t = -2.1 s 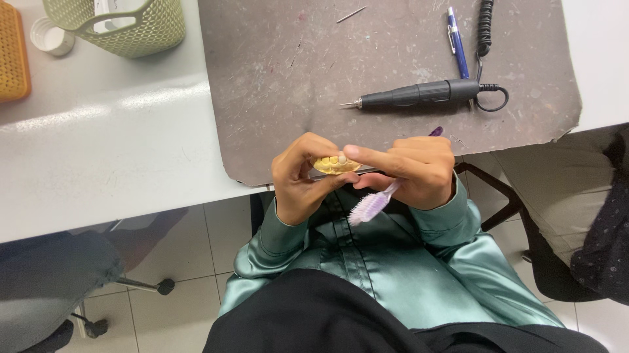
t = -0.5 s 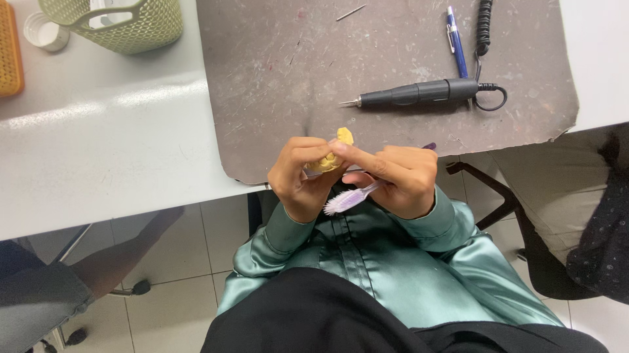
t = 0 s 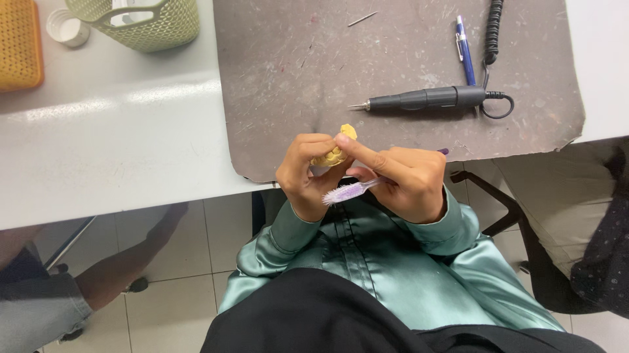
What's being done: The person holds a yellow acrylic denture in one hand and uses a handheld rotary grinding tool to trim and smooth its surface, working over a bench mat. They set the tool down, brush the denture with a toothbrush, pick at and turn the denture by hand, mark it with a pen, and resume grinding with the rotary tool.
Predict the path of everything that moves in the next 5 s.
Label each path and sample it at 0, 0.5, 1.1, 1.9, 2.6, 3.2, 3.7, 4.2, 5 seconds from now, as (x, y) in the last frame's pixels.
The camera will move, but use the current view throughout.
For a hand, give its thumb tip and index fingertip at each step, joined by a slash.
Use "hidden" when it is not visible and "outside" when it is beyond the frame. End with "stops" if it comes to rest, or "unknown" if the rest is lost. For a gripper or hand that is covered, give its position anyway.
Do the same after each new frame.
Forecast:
yellow denture model: (335, 153) (339, 176) (347, 198) (355, 203) (370, 201) (364, 215) (361, 234) (359, 238) (363, 239)
purple toothbrush: (374, 182) (548, 43) (557, 63) stops
left hand: (354, 151)/(333, 142) (357, 189)/(334, 167) (372, 200)/(339, 188) (370, 234)/(349, 177) (369, 234)/(368, 159) (372, 244)/(356, 194) (372, 263)/(347, 215) (375, 265)/(341, 222) (380, 264)/(336, 241)
right hand: (348, 169)/(343, 137) (543, 80)/(548, 50) (440, 161)/(459, 122) (360, 221)/(376, 189) (362, 238)/(401, 204) (375, 242)/(389, 205) (381, 248)/(397, 217) (380, 247)/(393, 217) (372, 244)/(382, 216)

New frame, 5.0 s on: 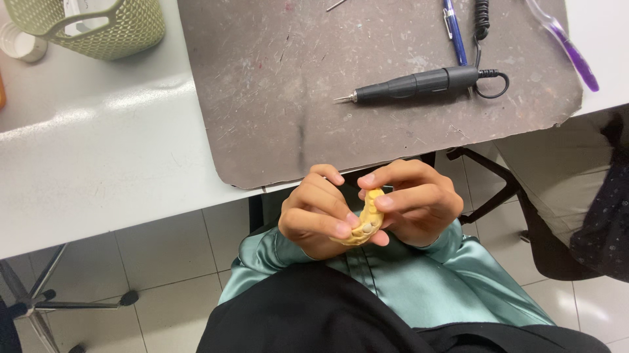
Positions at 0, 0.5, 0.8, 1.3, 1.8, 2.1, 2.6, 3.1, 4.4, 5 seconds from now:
yellow denture model: (367, 222) (351, 165) (354, 127) (354, 116) (356, 117) (356, 117) (355, 119) (355, 121) (356, 125) (356, 102)
left hand: (386, 244)/(341, 226) (364, 189)/(337, 130) (361, 155)/(339, 101) (361, 142)/(342, 92) (361, 141)/(346, 92) (361, 143)/(344, 94) (360, 144)/(343, 95) (358, 146)/(346, 96) (359, 149)/(354, 93) (361, 123)/(362, 84)
right hand: (376, 225)/(383, 197) (369, 191)/(389, 169) (372, 144)/(378, 135) (372, 133)/(375, 124) (372, 133)/(377, 125) (371, 134)/(378, 126) (370, 135)/(377, 127) (370, 138)/(376, 131) (368, 138)/(376, 124) (364, 121)/(376, 80)

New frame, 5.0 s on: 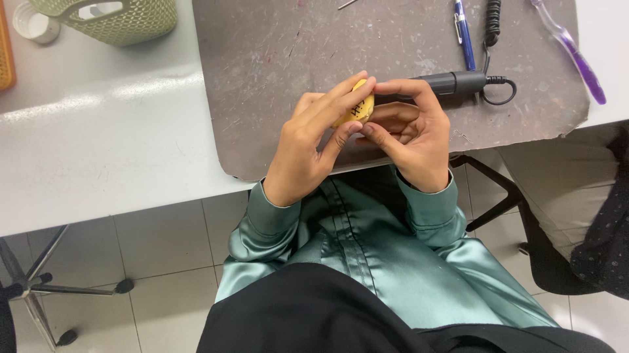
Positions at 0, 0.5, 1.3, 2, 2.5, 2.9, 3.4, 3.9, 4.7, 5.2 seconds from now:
yellow denture model: (360, 106) (355, 106) (355, 112) (347, 113) (347, 112) (348, 114) (350, 128) (353, 136) (349, 138) (351, 141)
left hand: (363, 127)/(367, 88) (359, 124)/(363, 93) (358, 130)/(361, 105) (350, 126)/(353, 92) (349, 124)/(355, 92) (350, 128)/(357, 96) (337, 132)/(359, 101) (338, 136)/(363, 113) (336, 146)/(364, 117) (333, 148)/(364, 119)
right hand: (366, 125)/(381, 85) (362, 127)/(378, 89) (360, 128)/(379, 102) (352, 129)/(370, 106) (352, 129)/(369, 105) (351, 130)/(369, 109) (352, 142)/(352, 114) (354, 145)/(361, 124) (354, 148)/(361, 126) (353, 150)/(362, 127)

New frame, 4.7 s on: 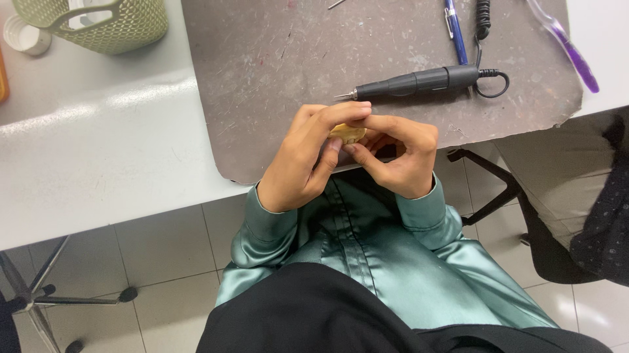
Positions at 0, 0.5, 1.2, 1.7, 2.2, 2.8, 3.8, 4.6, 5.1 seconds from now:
yellow denture model: (347, 132) (349, 136) (352, 135) (354, 132) (336, 149) (337, 138) (345, 156) (323, 170) (328, 217)
blue mechanical pen: (455, 30) (455, 30) (455, 30) (455, 30) (455, 30) (455, 30) (455, 30) (477, 2) (518, 182)
left hand: (334, 141)/(361, 110) (331, 143)/(361, 112) (338, 148)/(356, 115) (352, 161)/(344, 107) (357, 170)/(336, 130) (344, 152)/(327, 121) (345, 167)/(335, 142) (338, 185)/(326, 161) (348, 233)/(334, 207)
right hand: (352, 142)/(358, 121) (352, 145)/(359, 121) (352, 144)/(368, 115) (359, 150)/(367, 137) (352, 147)/(353, 141) (353, 142)/(350, 120) (398, 116)/(408, 84) (485, 12)/outside (558, 186)/(544, 160)

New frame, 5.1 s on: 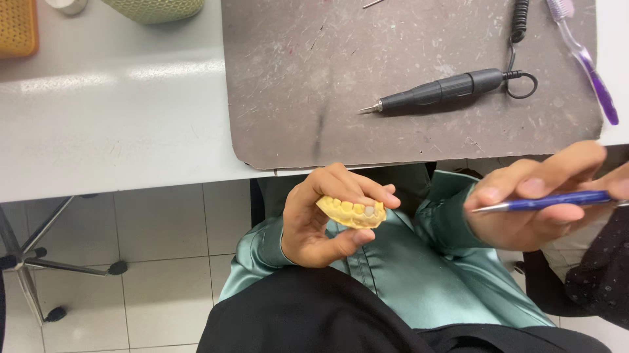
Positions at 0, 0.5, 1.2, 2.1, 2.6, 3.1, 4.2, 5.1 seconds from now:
yellow denture model: (352, 213) (351, 233) (354, 249) (353, 251) (350, 237) (349, 249) (346, 256) (345, 255)
blue mechanical pen: (550, 201) (464, 251) (462, 278) (444, 273) (456, 258) (466, 279) (461, 284) (456, 286)
left hand: (370, 231)/(361, 204) (382, 245)/(364, 219) (366, 271)/(358, 243) (382, 264)/(365, 241) (365, 255)/(353, 230) (362, 275)/(353, 242) (361, 283)/(354, 248) (362, 282)/(354, 249)
right hand: (584, 212)/(574, 185) (476, 275)/(434, 243) (494, 311)/(428, 296) (465, 310)/(407, 281) (478, 283)/(442, 275) (412, 277)/(444, 269) (406, 275)/(444, 266) (406, 281)/(440, 269)

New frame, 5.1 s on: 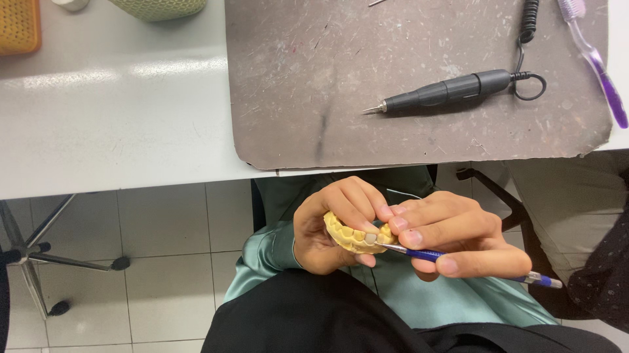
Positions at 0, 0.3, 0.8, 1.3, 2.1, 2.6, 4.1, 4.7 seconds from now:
yellow denture model: (358, 237) (358, 237) (360, 224) (374, 215) (374, 219) (363, 223) (357, 221) (357, 219)
blue mechanical pen: (470, 265) (470, 264) (484, 252) (484, 251) (492, 253) (495, 247) (487, 246) (488, 246)
left hand: (374, 264)/(366, 231) (371, 264)/(365, 231) (387, 237)/(365, 215) (397, 210)/(382, 199) (394, 229)/(378, 206) (379, 236)/(374, 212) (369, 236)/(368, 213) (366, 235)/(366, 212)
right hand: (418, 263)/(453, 250) (418, 261)/(453, 248) (438, 247)/(475, 237) (428, 242)/(466, 233) (433, 243)/(478, 239) (423, 236)/(468, 226) (411, 231)/(455, 227) (415, 230)/(457, 225)

